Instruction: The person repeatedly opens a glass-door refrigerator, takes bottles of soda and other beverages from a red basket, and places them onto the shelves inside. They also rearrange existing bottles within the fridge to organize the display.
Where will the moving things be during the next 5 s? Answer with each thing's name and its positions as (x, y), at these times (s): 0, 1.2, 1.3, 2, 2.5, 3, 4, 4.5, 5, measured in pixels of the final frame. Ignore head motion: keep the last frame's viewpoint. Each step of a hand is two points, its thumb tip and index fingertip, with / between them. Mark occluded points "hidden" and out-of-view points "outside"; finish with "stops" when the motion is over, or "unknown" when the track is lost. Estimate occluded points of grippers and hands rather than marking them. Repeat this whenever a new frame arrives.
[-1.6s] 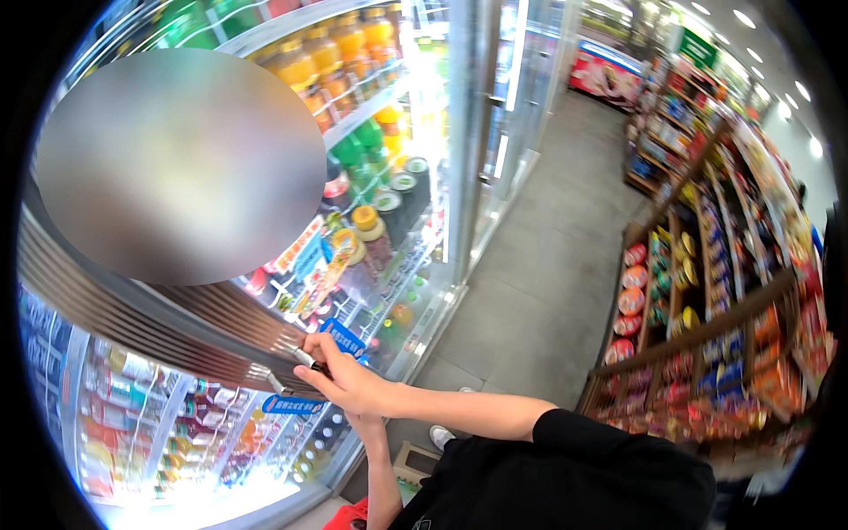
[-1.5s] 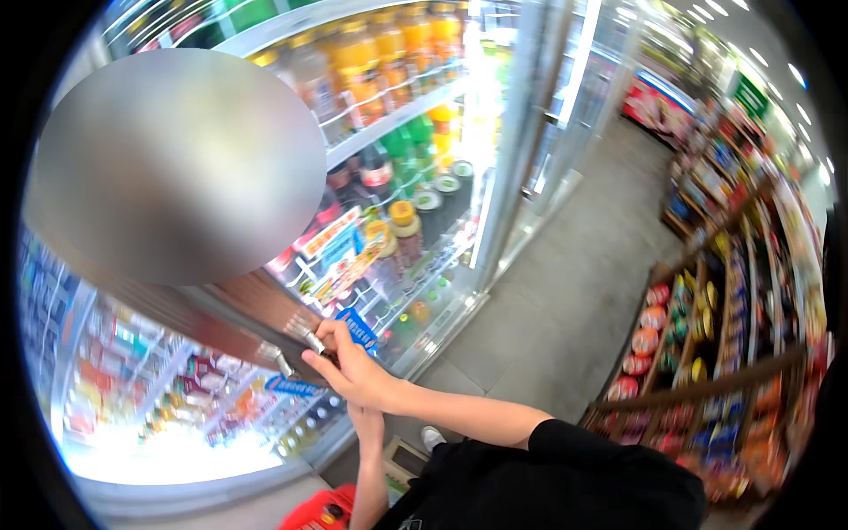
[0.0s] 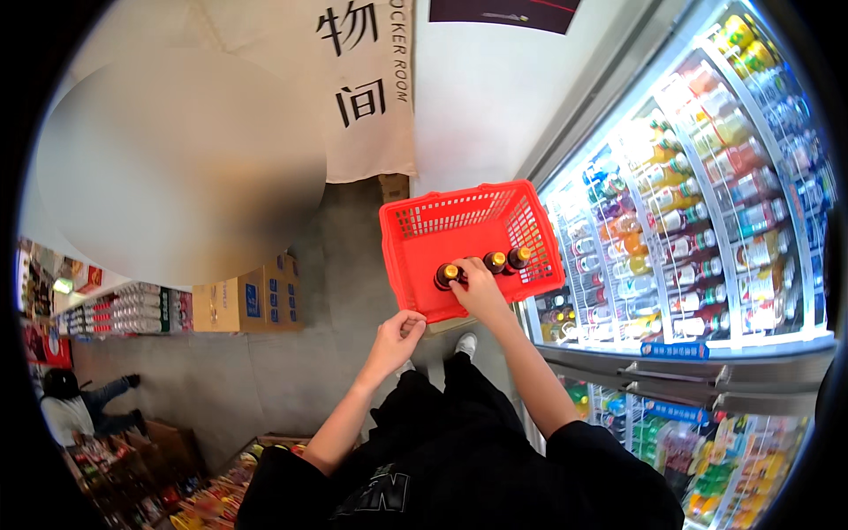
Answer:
glass refrigerator door: (689, 450) (689, 450) (689, 450) (689, 450) (689, 450) (689, 450) (722, 477) (714, 486) outside
cola bottle with yellow cap: (447, 277) (453, 254) (454, 251) (506, 288) (545, 397) (566, 450) (609, 363) (601, 373) (576, 427)
left hand: (422, 322)/(424, 321) (409, 250)/(432, 242) (413, 246)/(441, 239) (471, 265)/(491, 280) (548, 363)/(549, 391) (584, 417)/(564, 450) (626, 330)/(613, 376) (619, 342)/(604, 386) (600, 399)/(579, 439)
right hand: (453, 284)/(456, 265) (463, 239)/(455, 208) (462, 236)/(457, 205) (528, 260)/(517, 260) (582, 381)/(569, 369) (605, 443)/(602, 425) (677, 373)/(670, 401) (669, 395)/(650, 421) (586, 481)/(558, 497)

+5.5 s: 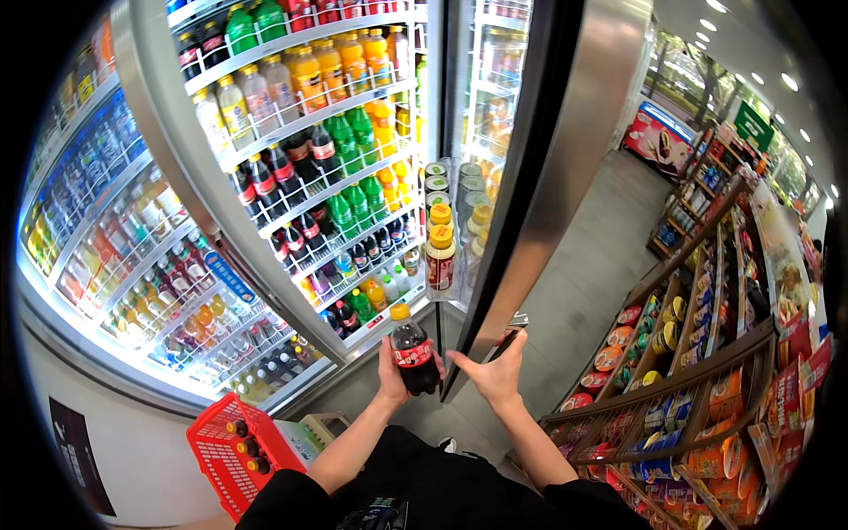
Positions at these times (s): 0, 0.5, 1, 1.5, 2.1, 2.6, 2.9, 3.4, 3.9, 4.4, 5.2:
glass refrigerator door: (510, 199) (555, 199) (562, 168) (552, 176) (522, 161) (393, 39) stops
cola bottle with yellow cap: (412, 352) (432, 321) (404, 260) (410, 248) (414, 222) (344, 125) (279, 92) (192, 24) (178, 51) (173, 67) (177, 62)
left hand: (378, 335)/(429, 341) (407, 295)/(452, 314) (385, 234)/(421, 255) (395, 224)/(422, 247) (403, 207)/(415, 215) (343, 121)/(336, 106) (285, 90)/(264, 67) (204, 26)/(195, 2) (181, 42)/(174, 38) (174, 56)/(170, 58) (177, 59)/(175, 61)
right hand: (455, 349)/(503, 333) (545, 335)/(598, 324) (527, 265)/(577, 267) (519, 259)/(566, 267) (487, 234)/(519, 220) (336, 151)/(353, 127) (275, 111)/(288, 85) (182, 52)/(194, 31) (173, 78)/(186, 61) (174, 82)/(189, 65) (178, 72)/(192, 66)

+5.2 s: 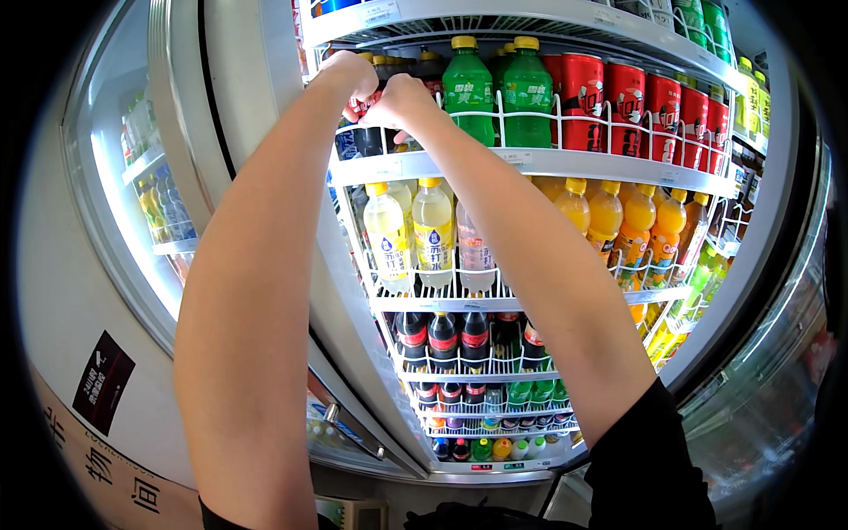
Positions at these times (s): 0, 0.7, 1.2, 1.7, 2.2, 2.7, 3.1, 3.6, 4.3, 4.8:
glass refrigerator door: (762, 391) (762, 391) (762, 391) (762, 391) (762, 391) hidden hidden outside (525, 397) (548, 358)
left hand: (357, 98)/(358, 98) (361, 45)/(370, 42) (419, 346)/(421, 325) (553, 469)/(560, 464) outside outside outside outside (400, 491)/(396, 480) (401, 464)/(405, 462)
right hand: (357, 121)/(383, 118) (375, 115)/(390, 98) (589, 332)/(598, 310) unknown

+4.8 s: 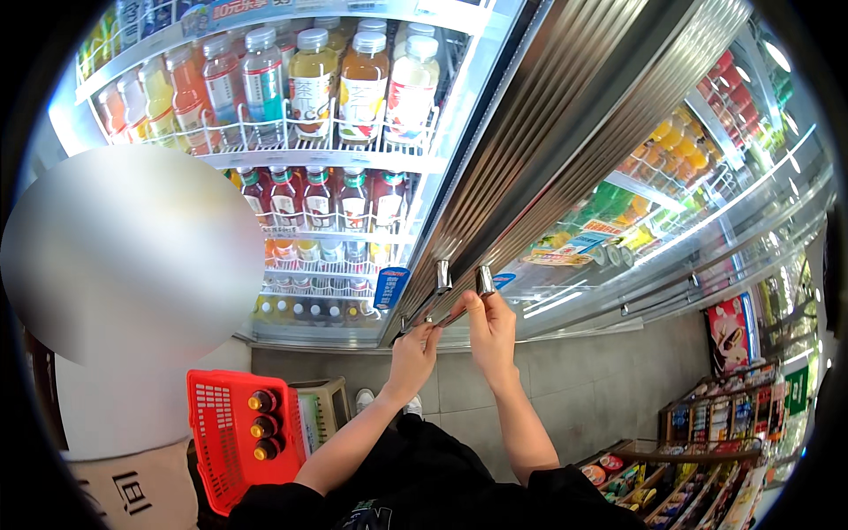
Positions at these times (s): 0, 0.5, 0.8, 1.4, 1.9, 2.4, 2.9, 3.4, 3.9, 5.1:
glass refrigerator door: (616, 225) (563, 256) (563, 256) (563, 256) (563, 256) (563, 256) (563, 256) (563, 256) (563, 256) (574, 224)
cola bottle with yellow cap: (268, 449) (268, 449) (268, 449) (264, 451) (271, 445) (253, 488) (235, 507) (225, 506) (263, 490) (359, 491)
left hand: (438, 331)/(435, 329) (386, 375)/(382, 374) (331, 446)/(330, 445) (275, 457)/(262, 452) (279, 443)/(265, 439) (239, 493)/(227, 481) (201, 511)/(213, 485) (196, 520)/(202, 481) (229, 482)/(260, 463) (313, 484)/(356, 464)
right hand: (466, 293)/(463, 301) (491, 321)/(479, 319) (360, 382)/(355, 390) (290, 459)/(290, 447) (289, 463)/(288, 451) (282, 492)/(247, 456) (265, 523)/(249, 497) (258, 529)/(251, 496) (321, 457)/(317, 446) (411, 279)/(450, 295)

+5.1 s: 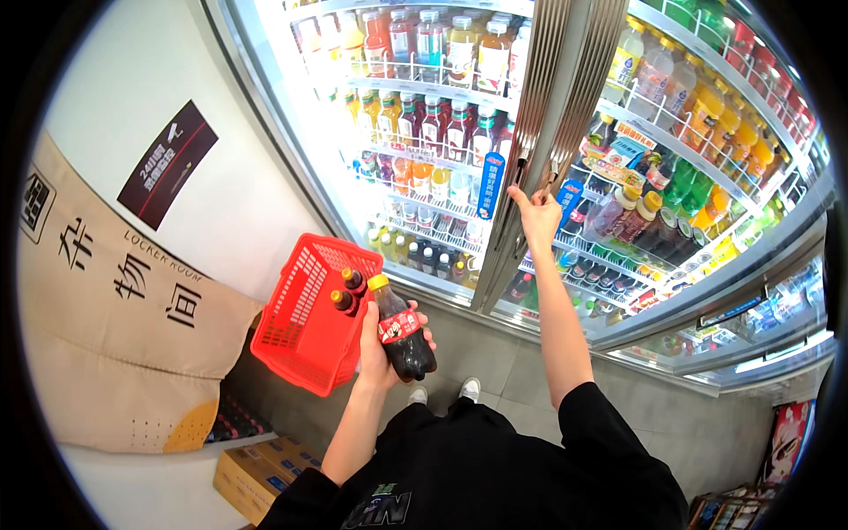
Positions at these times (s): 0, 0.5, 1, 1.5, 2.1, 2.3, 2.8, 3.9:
glass refrigerator door: (649, 185) (644, 230) (672, 345) (714, 429) (715, 444) (728, 449) (753, 421) (751, 411)
cola bottle with yellow cap: (400, 329) (403, 333) (453, 361) (514, 386) (590, 404) (613, 410) (637, 369) (670, 332)
left hand: (367, 301)/(412, 303) (384, 298)/(423, 313) (451, 320)/(479, 353) (526, 349)/(539, 385) (612, 375)/(607, 407) (634, 383)/(625, 414) (651, 360)/(643, 378) (674, 327)/(676, 339)
right hand: (511, 186)/(539, 210) (531, 240)/(544, 279) (561, 374)/(557, 410) (584, 506)/(594, 488) outside outside (699, 482)/(711, 501) (710, 488)/(711, 506)

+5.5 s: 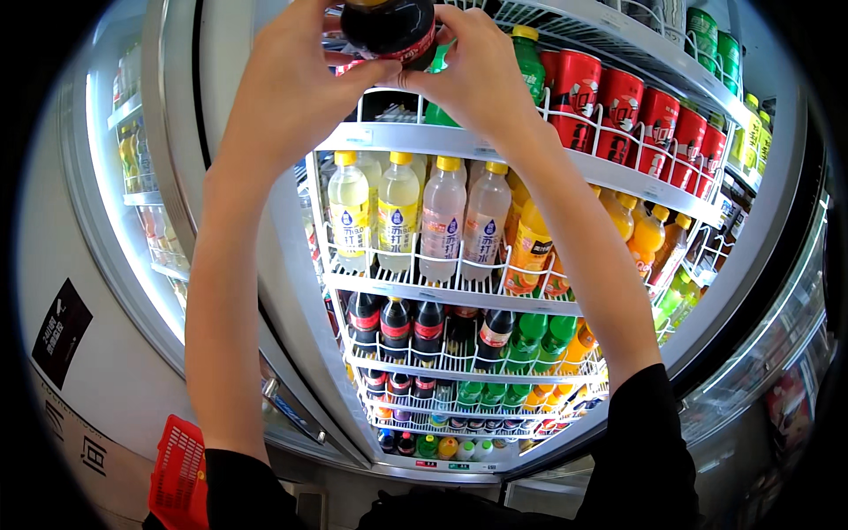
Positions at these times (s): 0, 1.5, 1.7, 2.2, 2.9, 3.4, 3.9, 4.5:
cola bottle with yellow cap: (394, 29) (387, 72) (394, 71) (399, 68) (404, 66) (412, 65) stops
left hand: (404, 61)/outside (395, 73)/(394, 65) (398, 65)/(397, 63) (404, 68)/(402, 68) (415, 49)/(407, 54) (382, 54)/(384, 45) (419, 34)/(409, 35) (434, 33)/(408, 29)
right hand: (395, 78)/(416, 23) (360, 113)/(408, 105) (355, 105)/(401, 108) (371, 104)/(372, 92) (346, 118)/(387, 102) (367, 109)/(384, 101) (370, 106)/(386, 91) (363, 116)/(396, 105)

